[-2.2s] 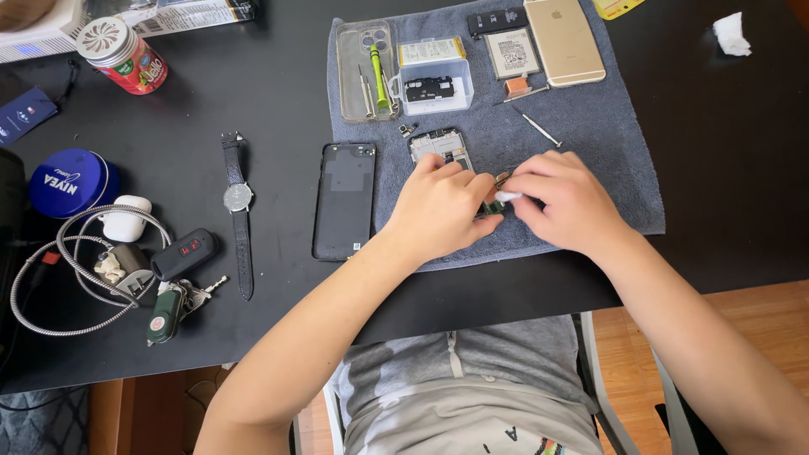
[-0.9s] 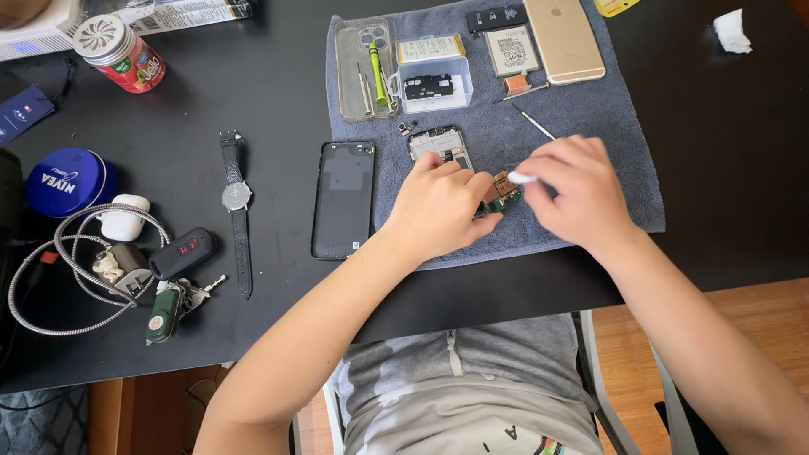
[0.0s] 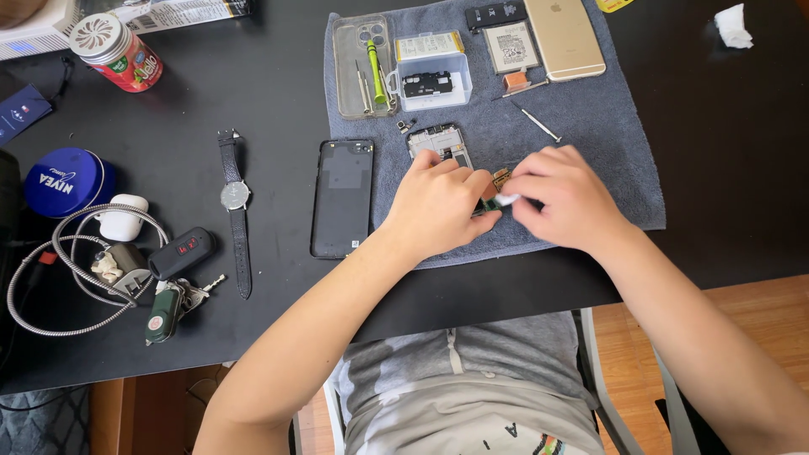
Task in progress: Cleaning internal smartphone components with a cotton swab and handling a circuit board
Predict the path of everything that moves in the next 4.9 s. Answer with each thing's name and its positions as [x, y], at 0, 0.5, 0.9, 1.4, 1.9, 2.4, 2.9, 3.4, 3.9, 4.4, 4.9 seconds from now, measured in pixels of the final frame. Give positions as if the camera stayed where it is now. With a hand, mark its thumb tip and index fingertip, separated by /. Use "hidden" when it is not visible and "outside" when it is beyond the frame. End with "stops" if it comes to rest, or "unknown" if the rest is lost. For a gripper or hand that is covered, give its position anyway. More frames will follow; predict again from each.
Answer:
small green circuit board: [496, 191] [498, 190] [499, 191] [497, 198] [498, 194] [494, 195] [494, 178] [517, 157] [521, 163] [509, 173] [503, 183]
white cotton wipe: [506, 198] [522, 185] [523, 176] [511, 182] [512, 178] [500, 198] [537, 164] [532, 177] [527, 187] [536, 173] [516, 198]
left hand: [490, 212]/[477, 193] [489, 211]/[480, 196] [490, 212]/[483, 194] [492, 215]/[492, 187] [495, 214]/[491, 187] [489, 214]/[485, 191] [497, 194]/[490, 173] [503, 187]/[497, 143] [504, 200]/[499, 158] [508, 209]/[517, 137] [493, 195]/[515, 152]
right hand: [519, 195]/[508, 198] [532, 180]/[528, 187] [528, 178]/[518, 177] [519, 180]/[510, 183] [521, 175]/[514, 177] [510, 190]/[501, 196] [537, 166]/[531, 165] [527, 174]/[525, 168] [529, 179]/[531, 172] [527, 176]/[530, 173] [522, 186]/[510, 191]

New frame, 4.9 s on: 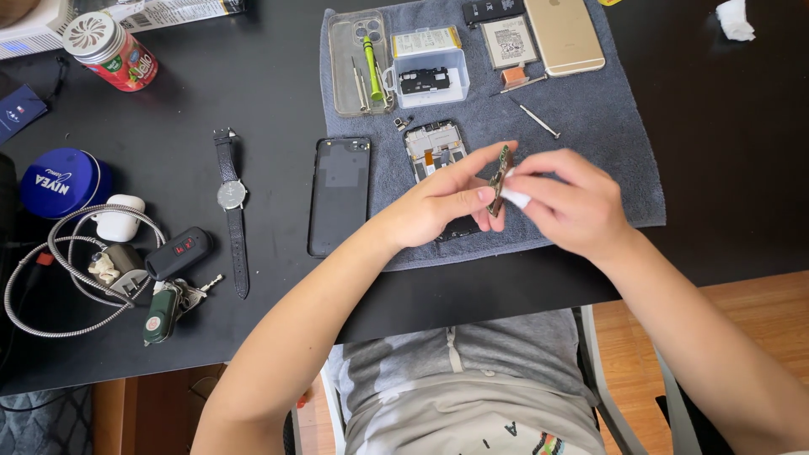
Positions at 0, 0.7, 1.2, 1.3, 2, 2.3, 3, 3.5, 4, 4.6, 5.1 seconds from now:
small green circuit board: [501, 179] [502, 183] [504, 188] [506, 183] [506, 187] stops
white cotton wipe: [514, 195] [513, 193] [512, 197] [503, 209] [505, 205] [538, 174] [537, 170] [523, 186] [505, 216] [515, 203] [509, 208]
left hand: [490, 191]/[513, 147] [490, 193]/[520, 150] [493, 199]/[521, 155] [490, 197]/[519, 155] [493, 202]/[522, 160] [499, 205]/[529, 164] [495, 207]/[525, 164] [492, 204]/[524, 160] [490, 202]/[520, 157] [493, 204]/[525, 159] [493, 206]/[527, 162]
right hand: [520, 182]/[508, 187] [525, 190]/[514, 198] [522, 193]/[513, 202] [515, 203]/[506, 213] [513, 202]/[506, 209] [548, 170]/[542, 176] [550, 163]/[540, 173] [532, 182]/[521, 193] [518, 210]/[506, 222] [524, 199]/[515, 211] [517, 204]/[510, 217]

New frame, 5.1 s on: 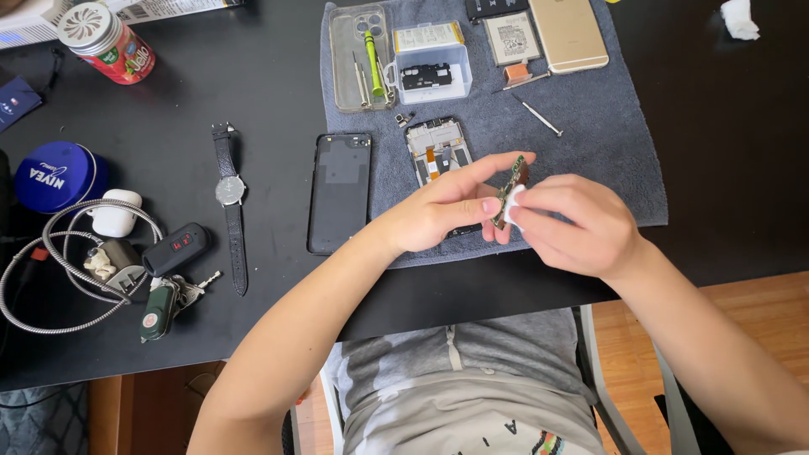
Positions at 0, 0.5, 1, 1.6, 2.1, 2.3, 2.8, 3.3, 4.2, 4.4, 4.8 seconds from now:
white cotton wipe: [513, 206] [529, 184] [518, 200] [514, 209] [529, 203] [525, 191] [512, 206] [526, 187] [528, 186] [540, 183] [508, 213]
right hand: [521, 202]/[514, 215] [537, 180]/[530, 193] [527, 193]/[520, 206] [522, 206]/[516, 215] [543, 198]/[531, 211] [538, 185]/[526, 197] [521, 203]/[512, 213] [540, 181]/[527, 194] [538, 180]/[530, 192] [552, 178]/[539, 191] [518, 212]/[509, 223]

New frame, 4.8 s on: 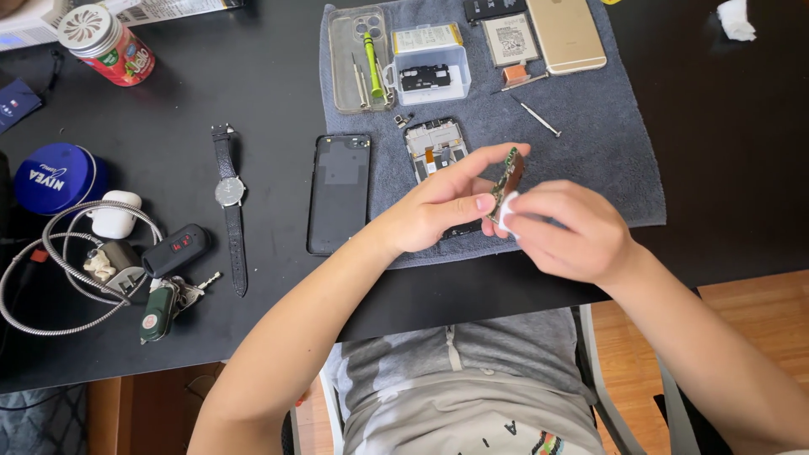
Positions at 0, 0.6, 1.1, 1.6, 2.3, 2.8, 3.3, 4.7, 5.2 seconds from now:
small green circuit board: [507, 183] [508, 182] [511, 174] [502, 187] [511, 185] [506, 194] [512, 185] [506, 203] [514, 186]
white cotton wipe: [507, 212] [510, 209] [545, 182] [504, 197] [548, 178] [521, 183] [548, 175] [523, 194] [554, 171]
left hand: [489, 200]/[522, 150] [489, 200]/[523, 150] [507, 212]/[505, 165] [494, 210]/[504, 174] [498, 208]/[506, 166] [501, 212]/[511, 176] [497, 210]/[505, 166] [503, 218]/[517, 181] [499, 211]/[508, 167]
right hand: [517, 211]/[508, 223] [513, 211]/[509, 222] [562, 177]/[545, 188] [517, 191]/[506, 199] [563, 169]/[557, 173] [528, 182]/[537, 188] [546, 173]/[579, 173] [527, 182]/[529, 185] [554, 160]/[576, 160]

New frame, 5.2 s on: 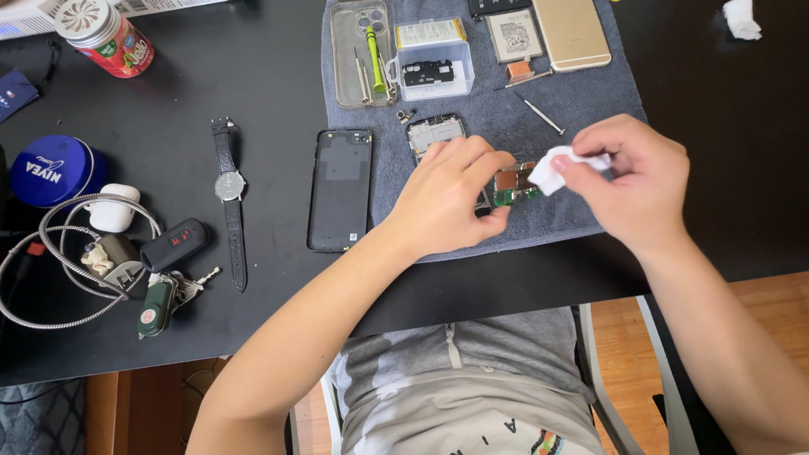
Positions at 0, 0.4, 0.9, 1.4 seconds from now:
white cotton wipe: [556, 168] [553, 169] [536, 185] [541, 181]
right hand: [556, 157]/[579, 158] [550, 163]/[570, 156] [536, 176]/[544, 174] [535, 171]/[546, 170]

